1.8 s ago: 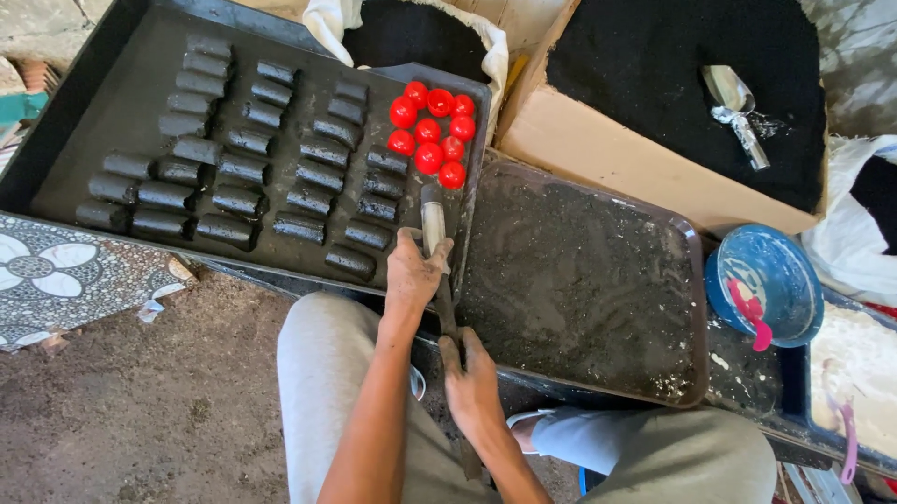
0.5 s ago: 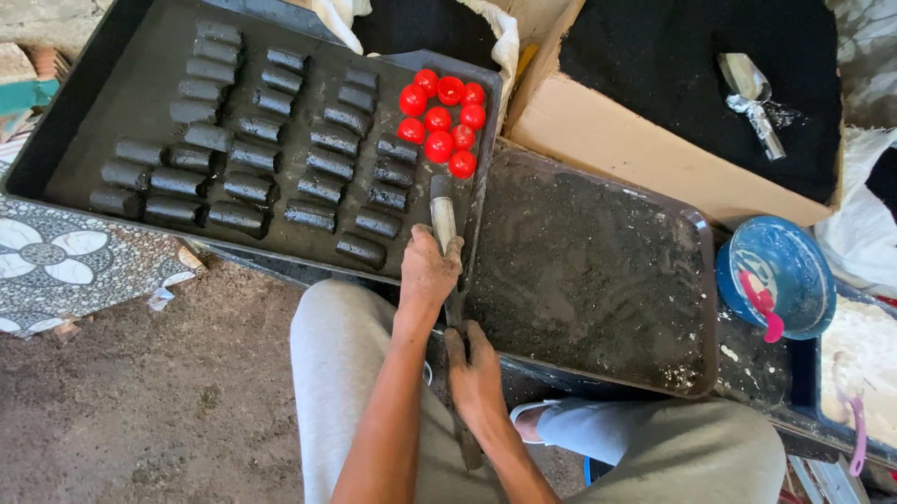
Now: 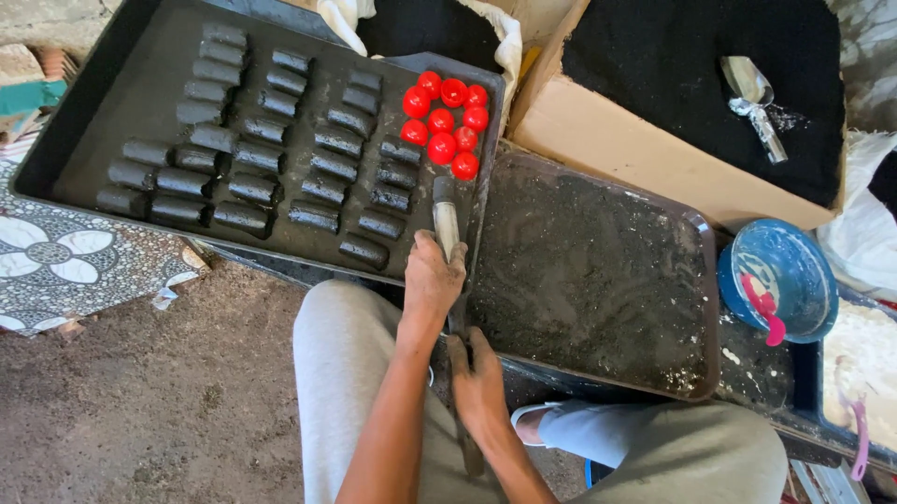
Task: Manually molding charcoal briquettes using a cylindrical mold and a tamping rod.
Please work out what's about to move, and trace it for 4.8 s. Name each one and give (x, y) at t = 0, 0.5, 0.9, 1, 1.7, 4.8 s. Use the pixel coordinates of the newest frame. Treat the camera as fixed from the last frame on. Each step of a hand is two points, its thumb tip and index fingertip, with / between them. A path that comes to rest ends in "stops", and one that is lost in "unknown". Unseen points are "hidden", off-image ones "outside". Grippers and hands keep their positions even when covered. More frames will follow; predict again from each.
cylindrical metal mold tube: (447, 232) (464, 242) (532, 249) (544, 248) (560, 228) (560, 228)
long dark tamping rod: (460, 343) (479, 355) (537, 361) (547, 359) (579, 318) (579, 318)
short charcoal briquette: (444, 189) (443, 190) (443, 190) (443, 190) (443, 190) (160, 120)
left hand: (463, 247)/(437, 243) (482, 259)/(454, 250) (554, 270)/(522, 259) (568, 272)/(537, 258) (567, 267)/(562, 257) unknown
right hand: (455, 338)/(451, 332) (472, 358)/(463, 366) (533, 356)/(529, 376) (547, 349)/(544, 371) (585, 290)/(593, 281) (132, 125)/(128, 105)

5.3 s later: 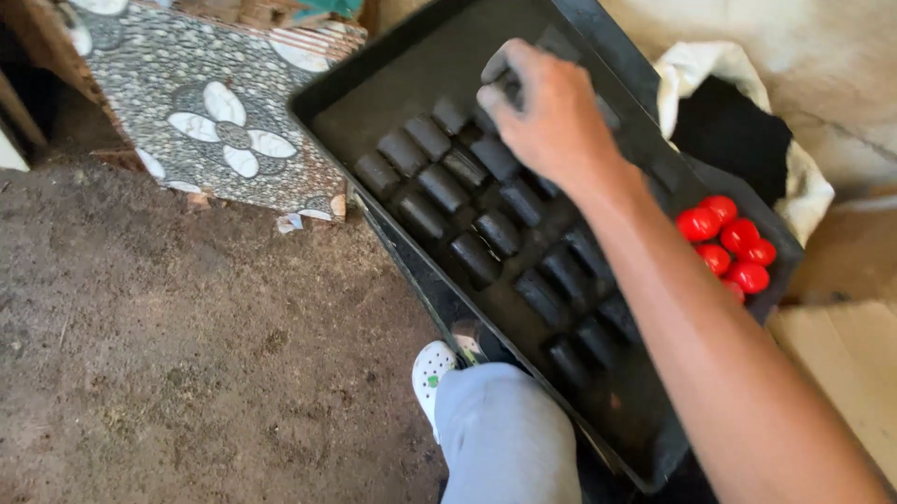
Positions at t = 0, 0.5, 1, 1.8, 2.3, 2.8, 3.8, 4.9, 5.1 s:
cylindrical metal mold tube: (783, 468) (783, 468) (783, 468) (771, 449) (775, 480) (780, 490) outside (740, 502) (740, 500)
right hand: (484, 91)/(492, 87) outside outside outside outside outside outside outside outside

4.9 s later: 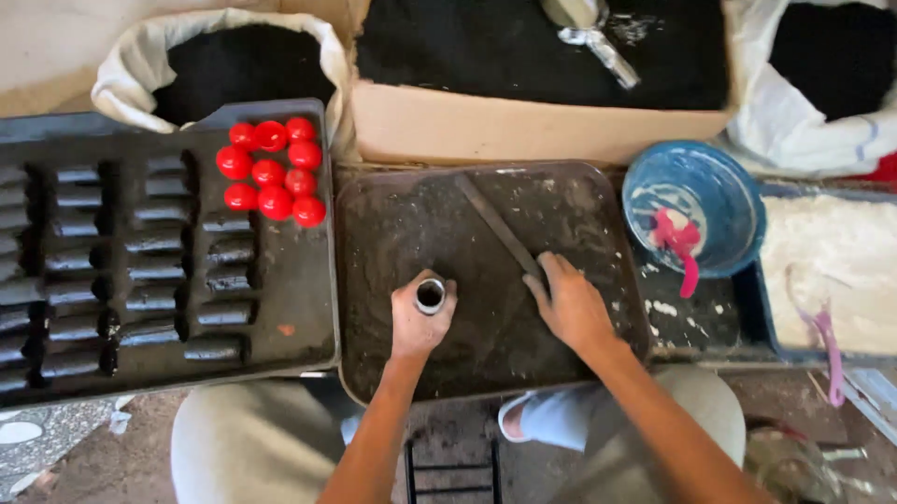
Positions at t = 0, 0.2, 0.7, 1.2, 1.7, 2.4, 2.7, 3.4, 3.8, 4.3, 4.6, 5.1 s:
right hand: (530, 283)/(540, 267) (526, 271)/(539, 250) (477, 337)/(468, 310) (483, 329)/(475, 325) (424, 302)/(420, 288) (528, 384)/(478, 384) (501, 384)/(500, 384) (427, 300)/(410, 287) (384, 297)/(374, 290) (372, 384)/(356, 347) (370, 359)/(366, 351) (364, 359)/(366, 362)

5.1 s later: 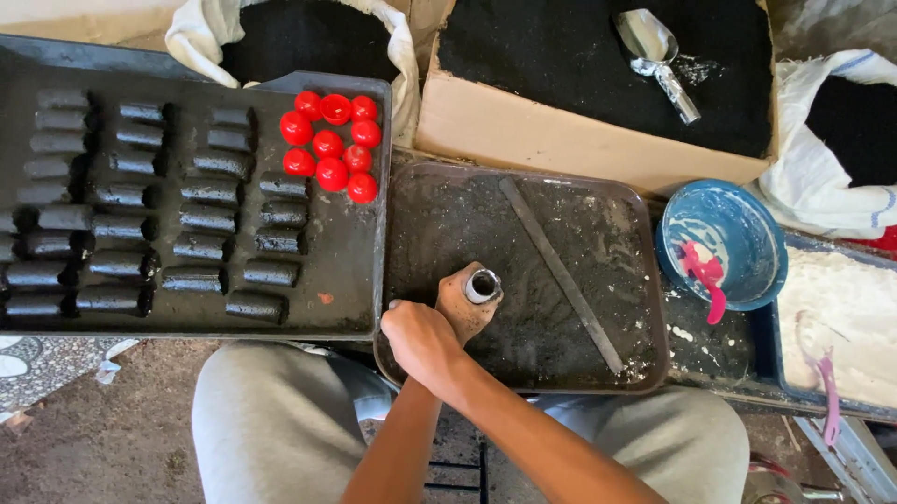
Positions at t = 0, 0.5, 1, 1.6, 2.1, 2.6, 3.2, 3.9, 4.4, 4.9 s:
long dark tamping rod: (562, 274) (562, 274) (562, 274) (562, 274) (562, 274) (562, 274) (562, 274) (562, 274) (565, 271) (588, 227)
right hand: (396, 337)/(399, 340) (481, 286)/(473, 272) (542, 346)/(562, 318) (514, 355)/(506, 346) (500, 288)/(497, 273) (523, 365)/(503, 359) (534, 405)/(518, 381) (514, 291)/(512, 266) (563, 307)/(582, 280) (598, 246)/(601, 242)

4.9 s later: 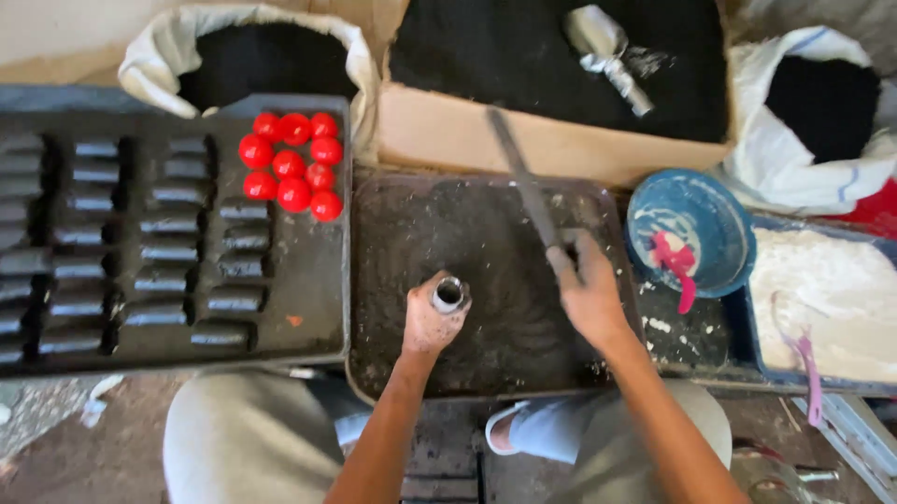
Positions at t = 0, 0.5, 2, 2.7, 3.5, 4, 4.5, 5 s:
long dark tamping rod: (545, 228) (655, 171) (518, 224) (520, 252) (494, 250) (491, 213) (630, 114) (614, 246)
right hand: (555, 247)/(560, 243) (625, 115)/(622, 197) (449, 219)/(475, 250) (454, 264)/(467, 241) (407, 255)/(449, 268) (443, 249)/(463, 244) (601, 103)/(661, 69) (615, 217)/(613, 229)

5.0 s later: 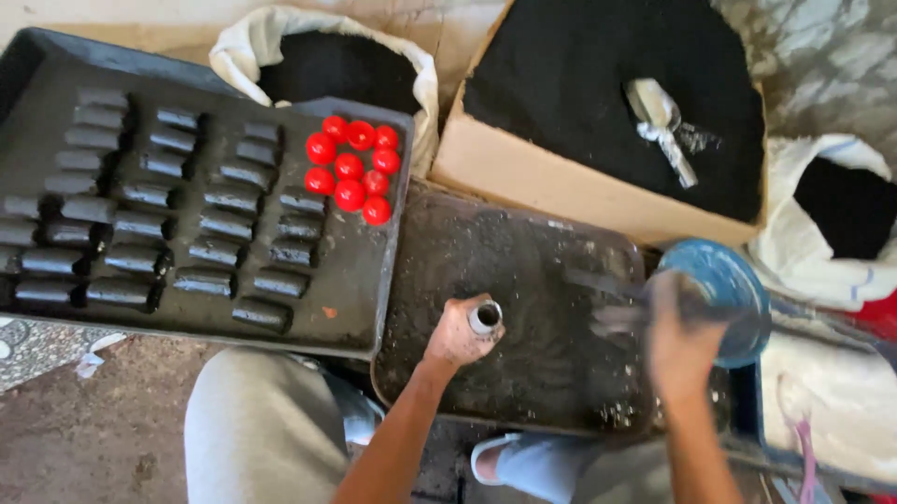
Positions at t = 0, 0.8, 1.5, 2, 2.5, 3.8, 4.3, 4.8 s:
long dark tamping rod: (659, 300) (680, 291) (567, 292) (616, 299) (572, 313) (567, 283) (593, 279) (562, 259)
left hand: (503, 323)/(492, 326) (502, 324)/(496, 324) (498, 329)/(490, 326) (503, 326)/(495, 324) (507, 341)/(493, 325) (510, 339)/(495, 327) (510, 324)/(493, 324) (499, 315)/(486, 310)
right hand: (667, 275)/(665, 285) (734, 234)/(704, 301) (513, 287)/(526, 265) (576, 276)/(592, 321) (510, 299)/(523, 314) (501, 293)/(533, 306) (541, 264)/(580, 305) (517, 254)/(543, 290)

